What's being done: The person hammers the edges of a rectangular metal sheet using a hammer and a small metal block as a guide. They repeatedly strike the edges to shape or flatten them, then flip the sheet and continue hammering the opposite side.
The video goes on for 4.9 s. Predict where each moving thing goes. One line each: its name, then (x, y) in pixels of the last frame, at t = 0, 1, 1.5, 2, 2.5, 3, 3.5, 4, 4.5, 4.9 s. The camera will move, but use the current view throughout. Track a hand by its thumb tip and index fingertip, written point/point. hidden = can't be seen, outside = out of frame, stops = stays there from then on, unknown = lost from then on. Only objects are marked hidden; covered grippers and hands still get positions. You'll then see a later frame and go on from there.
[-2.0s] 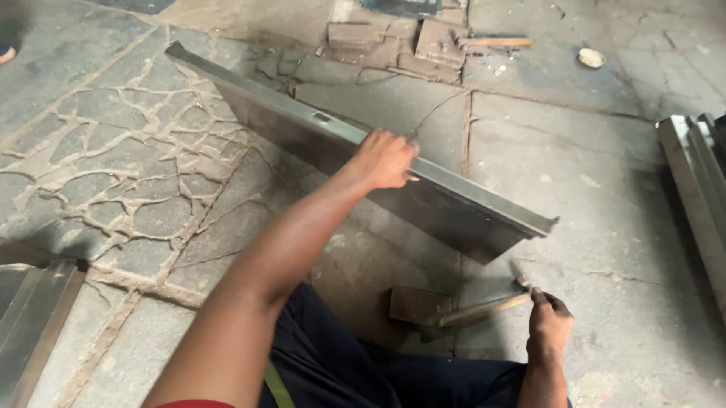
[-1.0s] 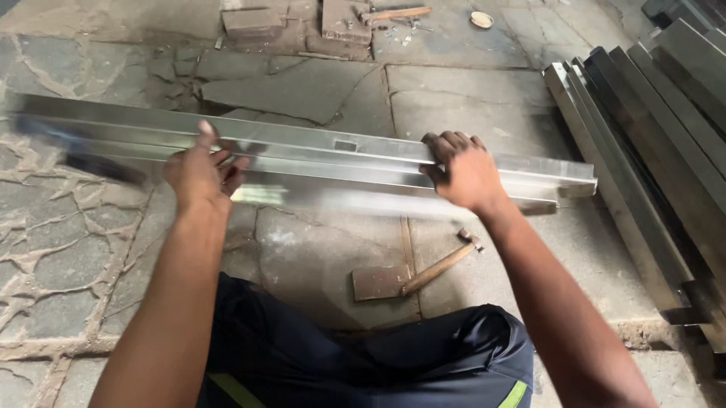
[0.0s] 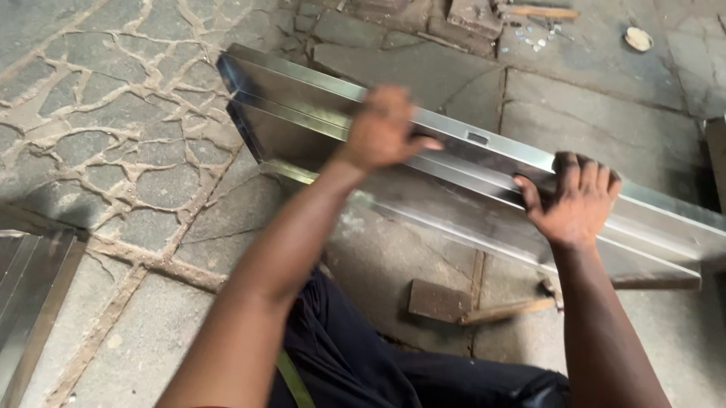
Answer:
folded rectangular metal sheet: (454, 181) (460, 170) (428, 154) (446, 160) (461, 158) (452, 164) (463, 166) (453, 164) (450, 155) (446, 157)
wooden-handled ball-peen hammer: (513, 308) (513, 308) (513, 308) (513, 308) (513, 308) (528, 315) outside outside outside (704, 387)
left hand: (442, 152)/(416, 109) (432, 144)/(418, 90) (557, 187)/(577, 140) (574, 191)/(584, 147) (597, 190)/(608, 156) (677, 235)/(683, 177) (703, 234)/(700, 193) (692, 233)/(694, 195) (692, 224)/(693, 197) (690, 233)/(683, 195)
right hand: (516, 181)/(562, 161) (453, 152)/(484, 114) (598, 186)/(661, 157) (610, 192)/(672, 164) outside (528, 292)/(526, 293) outside outside outside (665, 359)/(689, 339)

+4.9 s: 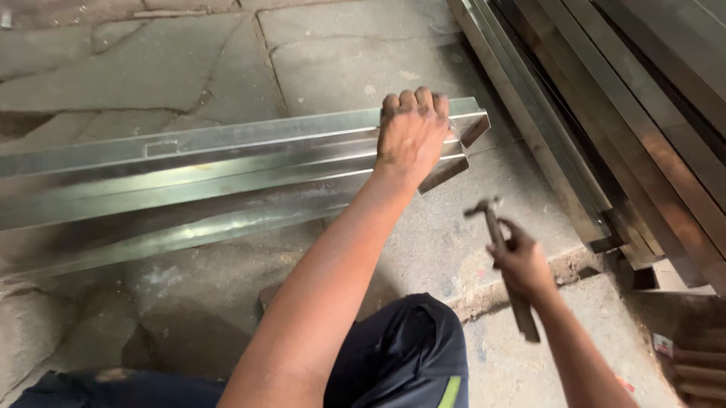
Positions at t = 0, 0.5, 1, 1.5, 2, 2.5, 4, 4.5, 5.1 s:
folded rectangular metal sheet: (198, 185) (199, 187) (197, 188) (238, 177) (201, 186) (204, 188) (196, 188) (204, 178) (256, 181)
wooden-handled ball-peen hammer: (508, 263) (545, 164) (542, 206) (442, 240) stops
left hand: (448, 132)/(425, 102) (440, 132)/(428, 105) (436, 117)/(428, 102) (397, 142)/(402, 105) (346, 149)/(328, 123) (289, 163)/(259, 123) (319, 159)/(297, 102) (341, 140)/(321, 97) (168, 196)/(134, 116)
right hand: (490, 242)/(501, 212) (533, 160)/(541, 106) (513, 188)/(522, 157) (449, 192)/(465, 155) (344, 150)/(363, 112) (345, 150)/(368, 109) (349, 143)/(382, 89) (372, 139)/(379, 95) (379, 140)/(405, 91)

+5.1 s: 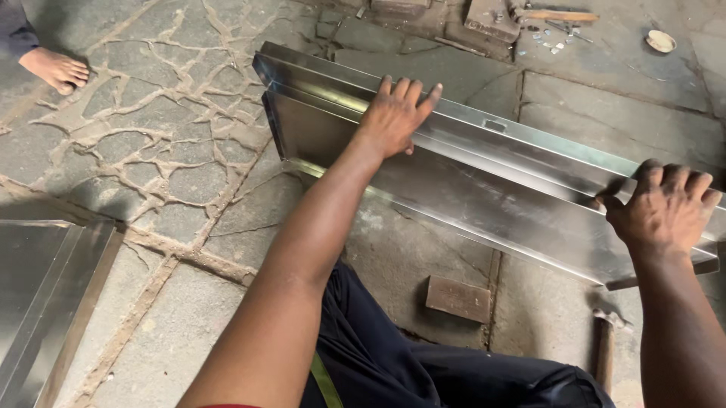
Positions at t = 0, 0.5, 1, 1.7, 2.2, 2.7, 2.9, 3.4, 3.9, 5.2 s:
folded rectangular metal sheet: (471, 176) (470, 169) (473, 184) (440, 139) (444, 139) (449, 125) (443, 132) (454, 133) (443, 144) (477, 156)
left hand: (407, 151)/(436, 86) (376, 144)/(409, 70) (345, 114)/(355, 85) (474, 163)/(490, 94) (473, 146)/(487, 83) (469, 148)/(491, 82) (469, 149)/(490, 85) (470, 145)/(491, 83) (493, 149)/(485, 89) (437, 115)/(414, 67)
right hand: (596, 201)/(655, 172) (609, 196)/(664, 177) (620, 204)/(673, 187) (561, 194)/(608, 158) (539, 215)/(577, 176) (616, 203)/(690, 131) (630, 207)/(688, 145) (631, 212)/(697, 167) (558, 173)/(609, 129) (557, 179)/(624, 141)

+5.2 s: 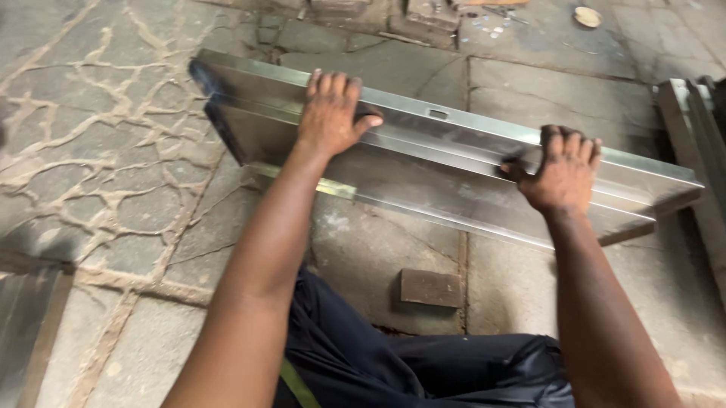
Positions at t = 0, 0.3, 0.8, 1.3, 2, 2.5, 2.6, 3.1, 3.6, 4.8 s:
folded rectangular metal sheet: (425, 159) (421, 162) (414, 163) (403, 155) (431, 175) (428, 161) (427, 156) (438, 156) (398, 150) (411, 150)
left hand: (381, 124)/(354, 81) (377, 124)/(348, 85) (375, 128)/(346, 87) (363, 128)/(344, 82) (356, 122)/(330, 93) (362, 173)/(352, 132) (360, 173)/(354, 130) (356, 172)/(356, 132) (345, 171)/(336, 134) (538, 154)/(536, 145)
right hand: (500, 171)/(552, 130) (494, 168)/(540, 129) (498, 167)/(532, 124) (457, 163)/(485, 112) (468, 174)/(494, 126) (479, 161)/(498, 109) (481, 162)/(500, 110) (526, 162)/(554, 120) (493, 158)/(535, 124) (540, 173)/(569, 145)

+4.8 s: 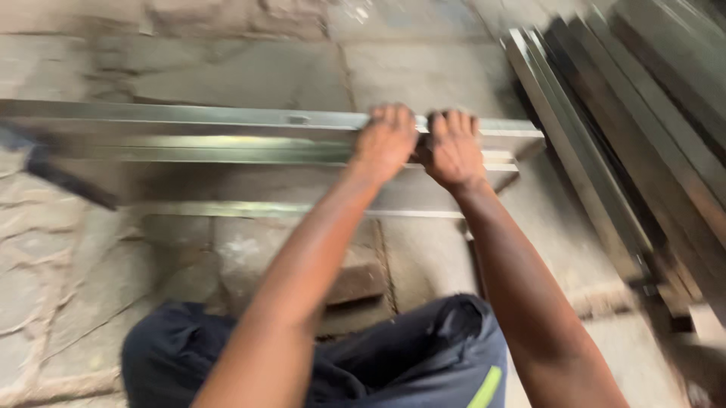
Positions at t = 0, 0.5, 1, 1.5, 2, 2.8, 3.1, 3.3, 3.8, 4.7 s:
folded rectangular metal sheet: (289, 159) (302, 153) (285, 160) (275, 149) (245, 162) (265, 162) (315, 161) (313, 164) (312, 163) (313, 176)
left hand: (407, 133)/(403, 125) (216, 134)/(178, 91) (173, 139)/(124, 108) (174, 140)/(122, 99) (278, 141)/(265, 106) (287, 155)/(278, 103) (297, 145)/(291, 94) (299, 148)/(291, 98) (298, 147)/(289, 100) (313, 128)/(289, 105)
right hand: (414, 150)/(430, 119) (331, 139)/(331, 90) (206, 143)/(228, 99) (256, 139)/(265, 86) (285, 141)/(290, 101) (417, 160)/(430, 113) (425, 152)/(443, 102) (425, 156)/(443, 105) (422, 154)/(441, 103) (418, 157)/(437, 111)

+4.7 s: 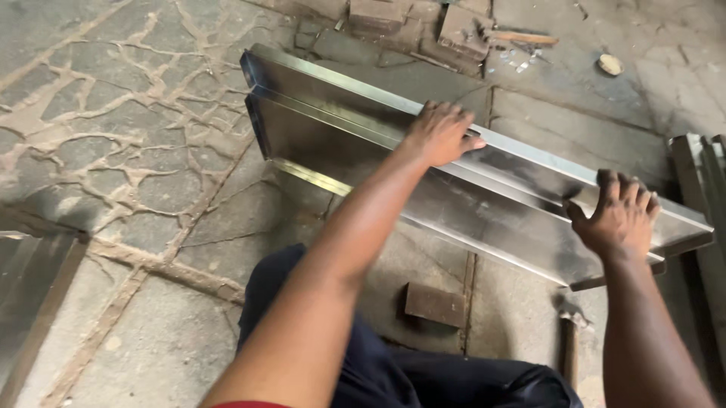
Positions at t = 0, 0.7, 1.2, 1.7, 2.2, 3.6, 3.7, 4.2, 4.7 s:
folded rectangular metal sheet: (454, 181) (446, 161) (451, 159) (455, 155) (455, 159) (458, 160) (471, 160) (490, 164) (510, 246)
left hand: (482, 139)/(466, 112) (256, 54)/(252, 74) (334, 72)/(304, 34) (499, 156)/(495, 113) (478, 145)/(491, 117) (516, 169)/(513, 133) (514, 168)/(510, 127) (508, 170)/(505, 130) (454, 247)/(457, 227)
right hand: (564, 205)/(607, 169) (560, 199)/(616, 178) (578, 207)/(634, 172) (465, 306)/(466, 278) (455, 286)/(458, 283) (565, 226)/(596, 200) (592, 202)/(644, 155) (602, 207)/(642, 163) (592, 291)/(601, 279)

